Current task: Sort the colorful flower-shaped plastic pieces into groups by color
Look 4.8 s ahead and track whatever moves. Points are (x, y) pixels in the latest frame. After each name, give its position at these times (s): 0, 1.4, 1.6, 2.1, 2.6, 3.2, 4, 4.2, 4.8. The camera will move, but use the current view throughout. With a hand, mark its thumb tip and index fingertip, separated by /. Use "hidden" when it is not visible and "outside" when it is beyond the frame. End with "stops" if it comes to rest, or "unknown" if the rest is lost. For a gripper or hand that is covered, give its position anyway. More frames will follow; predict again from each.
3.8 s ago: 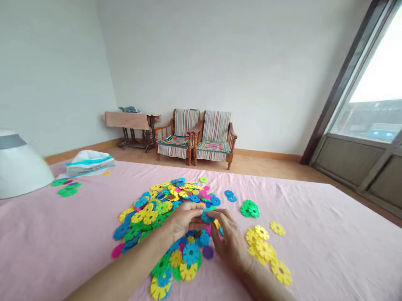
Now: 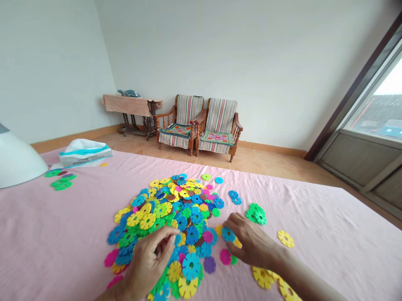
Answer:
light blue flower disc: (229, 235) (218, 180) (218, 180) (218, 180) (218, 180) (218, 180) (218, 180) (218, 180) hidden
light blue flower disc: (212, 237) (212, 237) (212, 237) (212, 237) (212, 234) (212, 232) (214, 223) (224, 185) (219, 179)
right hand: (232, 240)/(225, 235) (216, 180)/(217, 176) (219, 182)/(219, 179) (216, 257)/(212, 254) (215, 238)/(207, 224) (218, 235)/(211, 231) (217, 229)/(213, 217) (222, 188)/(223, 183) (217, 178)/(220, 176)

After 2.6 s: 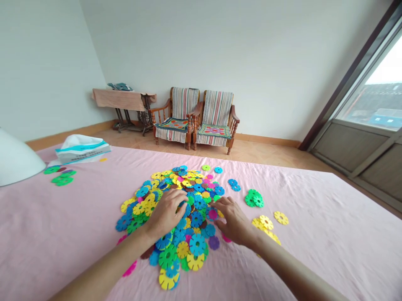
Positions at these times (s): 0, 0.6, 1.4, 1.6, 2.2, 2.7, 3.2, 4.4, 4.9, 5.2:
light blue flower disc: (214, 217) (215, 214) (216, 207) (224, 174) (218, 169) (217, 169) (217, 169) (217, 169) (217, 169) hidden
light blue flower disc: (197, 244) (197, 244) (197, 244) (197, 244) (197, 244) (197, 244) (196, 245) (202, 219) (223, 171) (218, 167)
left hand: (185, 203)/(190, 202) (185, 204)/(190, 202) (185, 203)/(189, 204) (185, 204)/(189, 204) (184, 204)/(189, 204) (186, 204)/(190, 204) (186, 204)/(191, 203) (190, 218)/(200, 222) (191, 208)/(196, 211) (190, 209)/(197, 212)
right hand: (217, 220)/(209, 208) (220, 217)/(213, 215) (219, 213)/(215, 202) (221, 177)/(222, 172) (216, 168)/(219, 166) (209, 216)/(207, 213) (196, 260)/(191, 242) (195, 230)/(195, 212) (218, 174)/(220, 169) (216, 169)/(219, 166)

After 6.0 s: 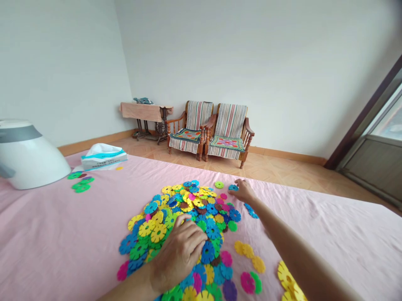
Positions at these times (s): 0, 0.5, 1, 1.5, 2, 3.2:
left hand: (203, 240)/(209, 247) (205, 242)/(207, 250) (151, 213)/(160, 205) (151, 213)/(157, 207) (154, 203)/(157, 202) (148, 208)/(149, 207)
right hand: (231, 189)/(234, 184) (235, 280)/(228, 275) (237, 285)/(230, 287) (236, 283)/(230, 291) (235, 283)/(229, 292) (234, 283)/(228, 289)

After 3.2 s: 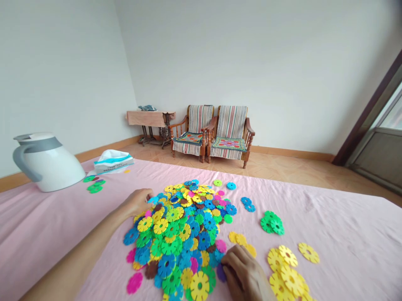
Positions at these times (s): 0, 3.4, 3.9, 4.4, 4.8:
light blue flower disc: (153, 201) (233, 184) stops
left hand: (151, 205)/(153, 203) (237, 187)/(237, 184) (232, 193)/(237, 188) (196, 228)/(200, 230) (195, 237)/(200, 238)

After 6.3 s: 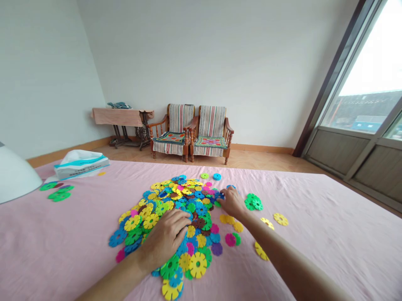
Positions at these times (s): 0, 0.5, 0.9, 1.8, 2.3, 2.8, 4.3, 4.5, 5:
blue flower disc: (220, 196) (230, 188) stops
left hand: (186, 226)/(194, 226) (186, 226)/(194, 226) (187, 229)/(194, 230) (186, 226)/(193, 216) (186, 225)/(194, 219) (183, 225)/(191, 224) (184, 225)/(192, 223) (184, 225)/(191, 224) (185, 226)/(192, 229)
right hand: (220, 199)/(221, 196) (232, 187)/(228, 184) (207, 185)/(205, 181) (210, 215)/(205, 208) (221, 235)/(214, 232) (200, 214)/(197, 205) (202, 232)/(199, 224) (207, 230)/(203, 225) (201, 222)/(193, 210)

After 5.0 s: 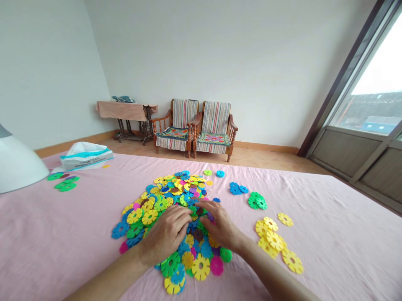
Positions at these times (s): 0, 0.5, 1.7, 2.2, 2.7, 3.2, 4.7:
blue flower disc: hidden (220, 191) (228, 189) (228, 189) (228, 189) hidden hidden
blue flower disc: hidden hidden (198, 221) (195, 219) (217, 203) hidden hidden
left hand: (188, 222)/(194, 225) (188, 223)/(195, 224) (183, 217)/(189, 220) (184, 218)/(189, 221) (184, 217)/(189, 221) (183, 217)/(189, 221) (174, 210)/(180, 214)
right hand: (204, 218)/(196, 205) (225, 196)/(220, 192) (207, 223)/(200, 218) (199, 224)/(197, 224) (216, 201)/(220, 207) (223, 199)/(222, 198) (208, 221)/(204, 220)

